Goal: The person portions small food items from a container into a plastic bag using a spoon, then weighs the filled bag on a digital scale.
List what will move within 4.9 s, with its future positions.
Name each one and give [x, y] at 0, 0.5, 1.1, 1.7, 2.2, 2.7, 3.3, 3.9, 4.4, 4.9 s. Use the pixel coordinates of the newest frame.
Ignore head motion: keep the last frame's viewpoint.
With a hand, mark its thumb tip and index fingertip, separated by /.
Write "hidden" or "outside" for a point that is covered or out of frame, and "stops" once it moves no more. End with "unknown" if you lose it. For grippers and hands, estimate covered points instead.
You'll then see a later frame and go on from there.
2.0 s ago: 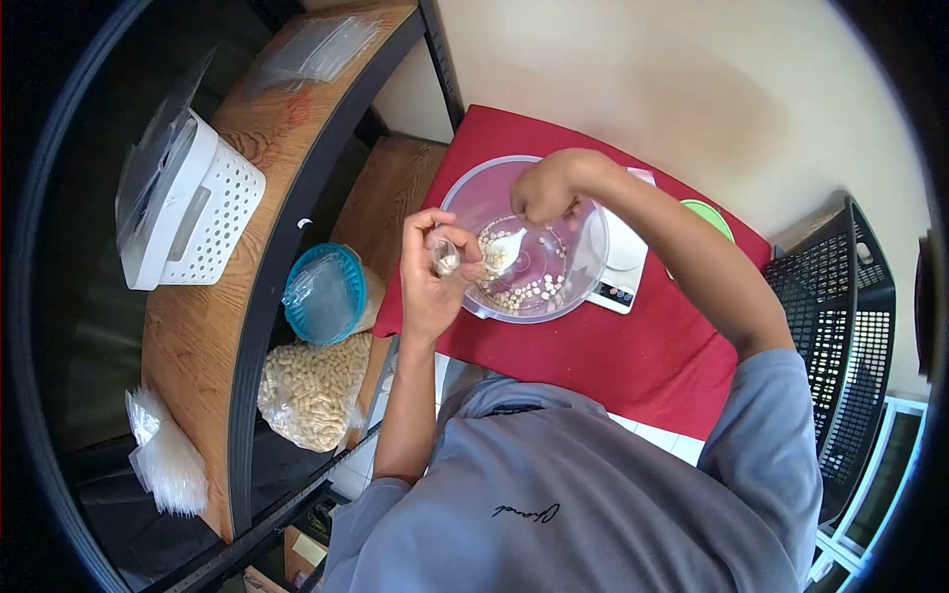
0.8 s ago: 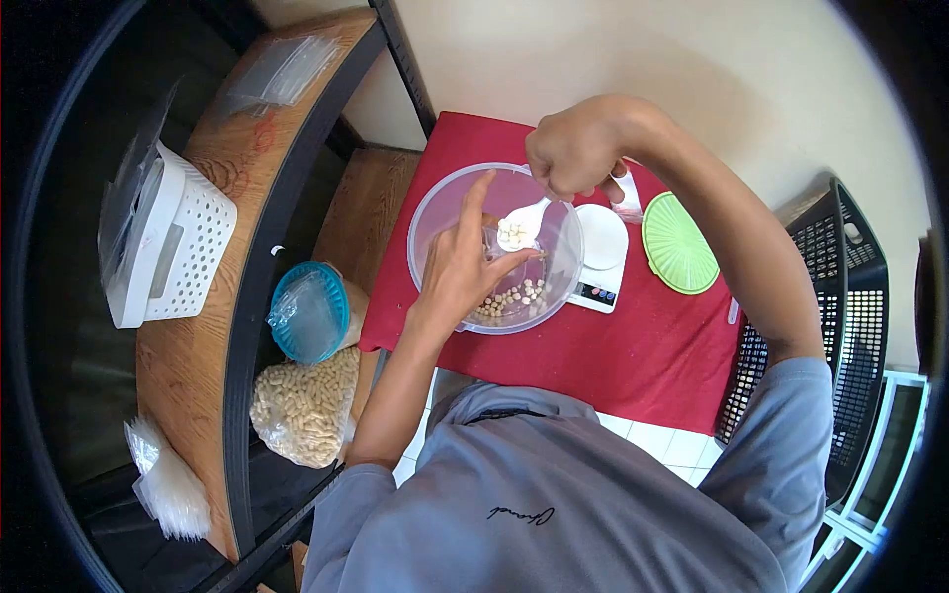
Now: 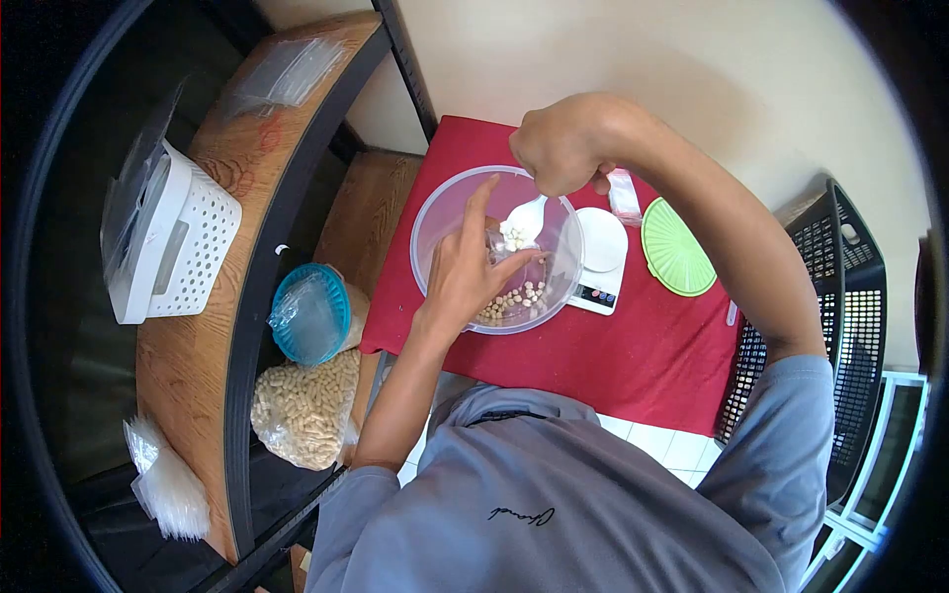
white plastic spoon: [529, 215] [532, 215] [533, 218] [532, 218] [536, 215] [511, 249] [519, 260] stops
small clear zip bag: [503, 249] [502, 249] [494, 255] [496, 255] [493, 247] [443, 289] [447, 293] [571, 259] [608, 234] [607, 237]
clear round plastic container: [497, 249] [497, 249] [497, 249] [497, 249] [497, 249] [497, 249] [497, 249] [497, 249] [486, 230] [464, 218]
left hand: [538, 256]/[492, 177] [541, 255]/[495, 181] [534, 260]/[498, 218] [516, 251]/[498, 217] [502, 250]/[494, 213] [376, 239]/[435, 230] [389, 285]/[425, 241] [423, 255]/[399, 244] [416, 253]/[392, 208] [384, 229]/[370, 209]
right hand: [575, 174]/[582, 178] [574, 177]/[585, 180] [575, 194]/[581, 192] [577, 197]/[582, 194] [578, 196]/[584, 194] [537, 233]/[530, 226] [468, 323]/[478, 305] [609, 254]/[607, 258] [626, 234]/[618, 238] [643, 278]/[639, 294]

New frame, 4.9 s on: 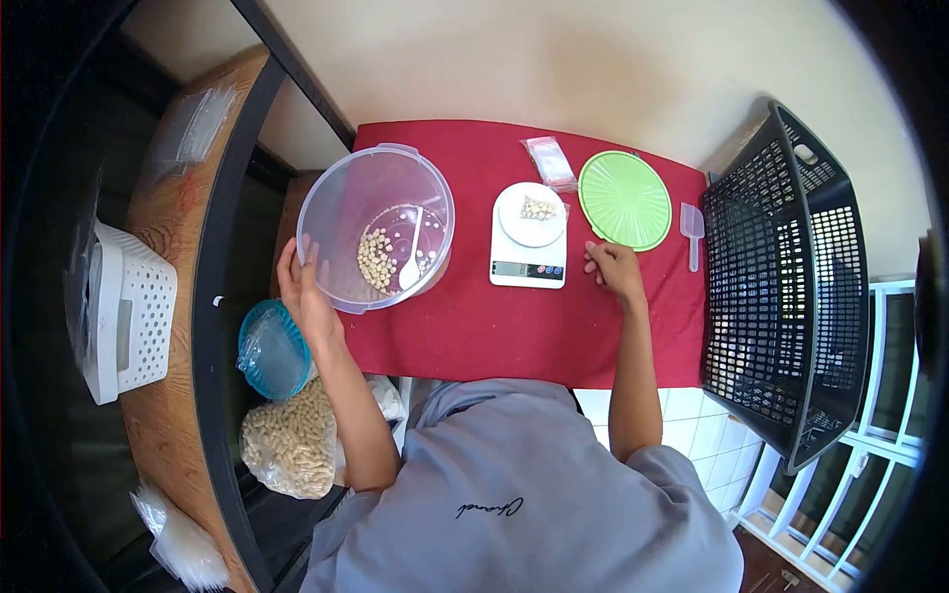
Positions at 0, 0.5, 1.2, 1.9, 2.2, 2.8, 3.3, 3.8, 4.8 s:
small clear zip bag: [540, 209] [540, 209] [538, 203] [482, 267] [481, 277] [471, 299] [472, 302] [451, 292] [466, 316]
left hand: [309, 257]/[293, 240] [296, 320]/[307, 310] [287, 322]/[291, 310] [472, 262]/[471, 243] [466, 257]/[464, 253] [460, 263]/[453, 262] [451, 272]/[447, 273] [412, 268]/[415, 271] [453, 292]/[449, 290]
right hand: [587, 243]/[587, 260] [587, 226]/[583, 240] [555, 197]/[556, 195] [512, 242]/[536, 209] [494, 256]/[489, 241] [478, 285]/[485, 278] [510, 311]/[513, 301] [514, 312]/[522, 289] [484, 320]/[489, 312]

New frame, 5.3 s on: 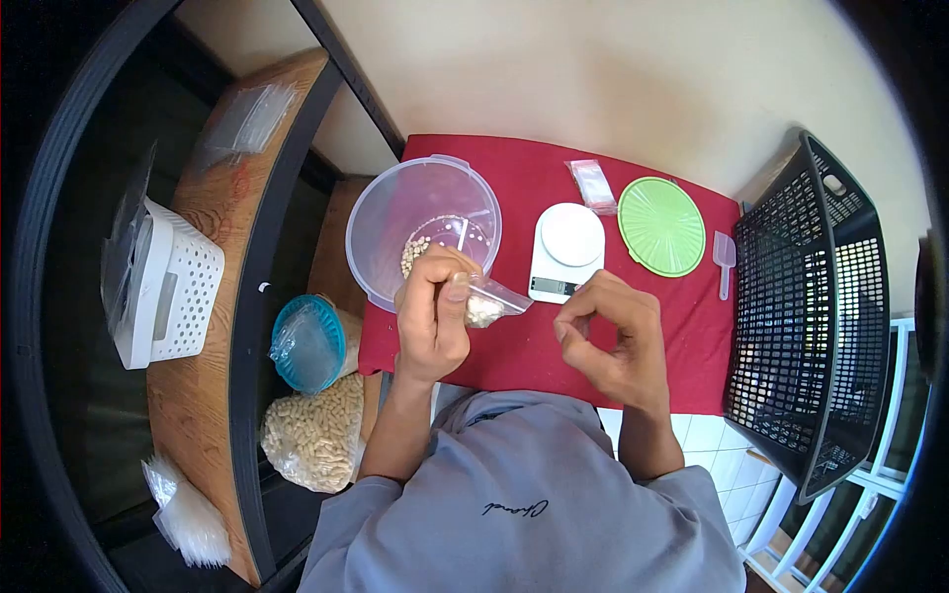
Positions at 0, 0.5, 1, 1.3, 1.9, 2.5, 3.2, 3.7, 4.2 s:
small clear zip bag: [492, 304] [684, 356] [828, 445] hidden hidden hidden hidden hidden hidden
pack of small zip bags: [592, 185] [592, 185] [592, 185] [592, 185] [592, 185] [588, 174] [498, 284] [434, 287] [443, 284]
left hand: [463, 278]/[463, 278] [492, 315]/[482, 311] [408, 286]/[405, 291] [397, 247]/[401, 250] [342, 286]/[339, 287] [359, 328]/[354, 329] [511, 303]/[514, 252] [400, 257]/[440, 252] [402, 256]/[452, 253]
right hand: [557, 336]/[564, 328] [712, 369]/[722, 356] [843, 448]/[840, 446] [825, 433]/[819, 444] [697, 250]/[692, 249] [584, 188]/[603, 163] [512, 299]/[529, 282] [497, 342]/[496, 323] [494, 317]/[472, 287]

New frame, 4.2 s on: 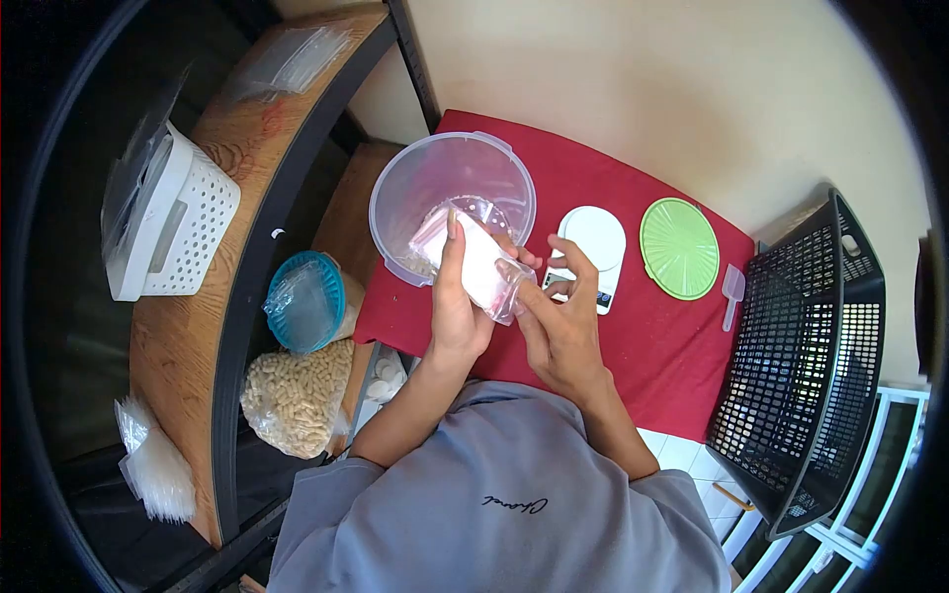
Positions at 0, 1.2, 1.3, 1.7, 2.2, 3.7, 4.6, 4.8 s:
small clear zip bag: hidden [655, 268] [662, 265] [696, 240] [666, 229] [500, 282] stops
pack of small zip bags: [474, 262] [613, 133] [630, 153] [587, 156] [576, 164] stops
left hand: [440, 225]/[492, 232] [615, 100]/[623, 101] [636, 133]/[637, 131] [592, 152]/[561, 146] [629, 195]/[639, 210] [494, 299]/[489, 295] [486, 290]/[483, 283] [485, 286]/[480, 281]
right hand: [520, 305]/[506, 271] [689, 274]/[680, 256] [693, 271]/[686, 255] [726, 239]/[718, 226] [699, 225]/[690, 214] [503, 287]/[519, 276] [494, 285]/[508, 287] [497, 283]/[510, 285]

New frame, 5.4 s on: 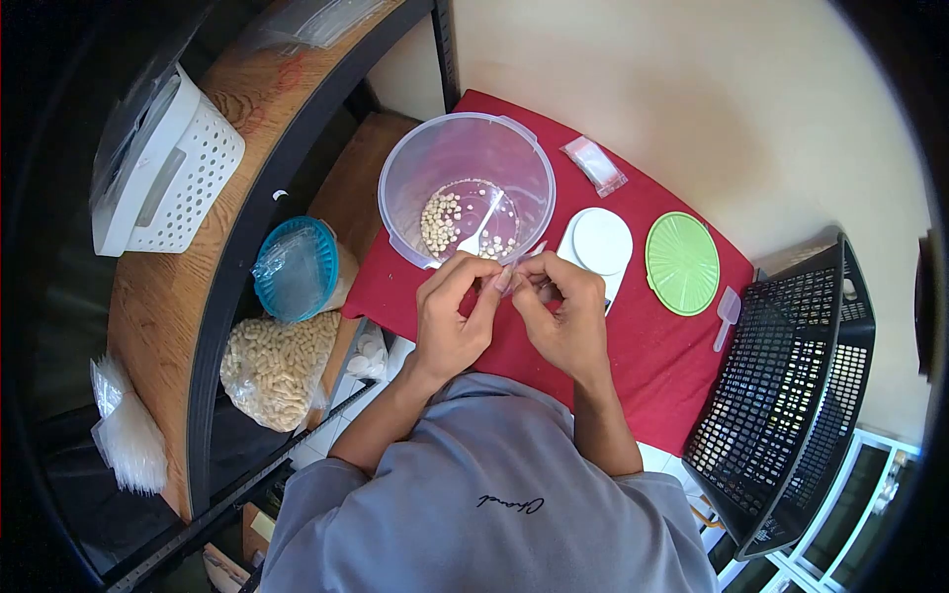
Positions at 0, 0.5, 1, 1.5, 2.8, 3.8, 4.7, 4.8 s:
small clear zip bag: [517, 268] [516, 261] [513, 261] [510, 260] [521, 290] [498, 292] [468, 286] [462, 306]
left hand: [501, 277]/[500, 272] [500, 282]/[505, 269] [496, 278]/[493, 274] [502, 277]/[498, 278] [536, 321]/[531, 255] [519, 312]/[521, 257] [472, 293]/[468, 252] [481, 315]/[488, 271]
right hand: [517, 278]/[521, 278] [518, 279]/[517, 277] [514, 277]/[528, 277] [526, 261]/[538, 255] [542, 286]/[530, 277] [523, 298]/[512, 278] [527, 333]/[502, 277] [509, 360]/[480, 300]

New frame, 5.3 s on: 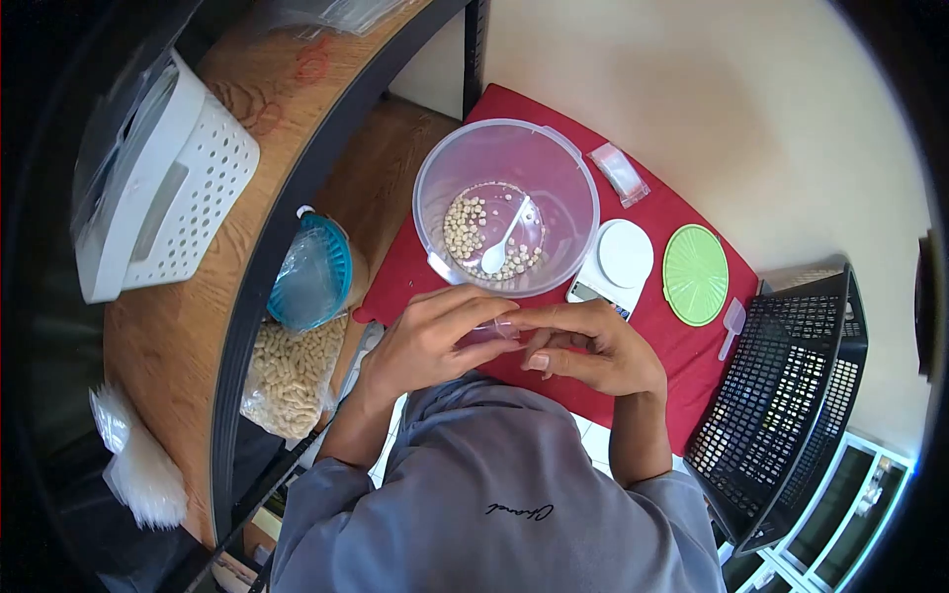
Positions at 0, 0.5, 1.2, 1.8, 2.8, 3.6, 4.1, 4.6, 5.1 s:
white plastic spoon: [503, 243] [494, 248] [487, 213] [482, 187] [498, 225] [533, 197] [525, 170] [510, 198] hidden
small clear zip bag: [492, 329] [438, 239] [439, 239] [419, 224] [440, 213] [477, 213] [474, 209] [448, 207] [466, 219]
left hand: [510, 343]/[511, 309] [451, 253]/[449, 214] [452, 248]/[456, 224] [428, 230]/[439, 211] [453, 231]/[447, 185] [507, 229]/[502, 179] [504, 220]/[497, 171] [459, 221]/[455, 175] [479, 234]/[479, 189]
right hand: [530, 369]/[504, 319] [502, 214]/[497, 212] [501, 246]/[500, 239] [504, 210]/[501, 198] [535, 209]/[530, 211] [598, 189]/[587, 185] [593, 178]/[594, 182] [534, 184]/[530, 181] [485, 215]/[484, 209]

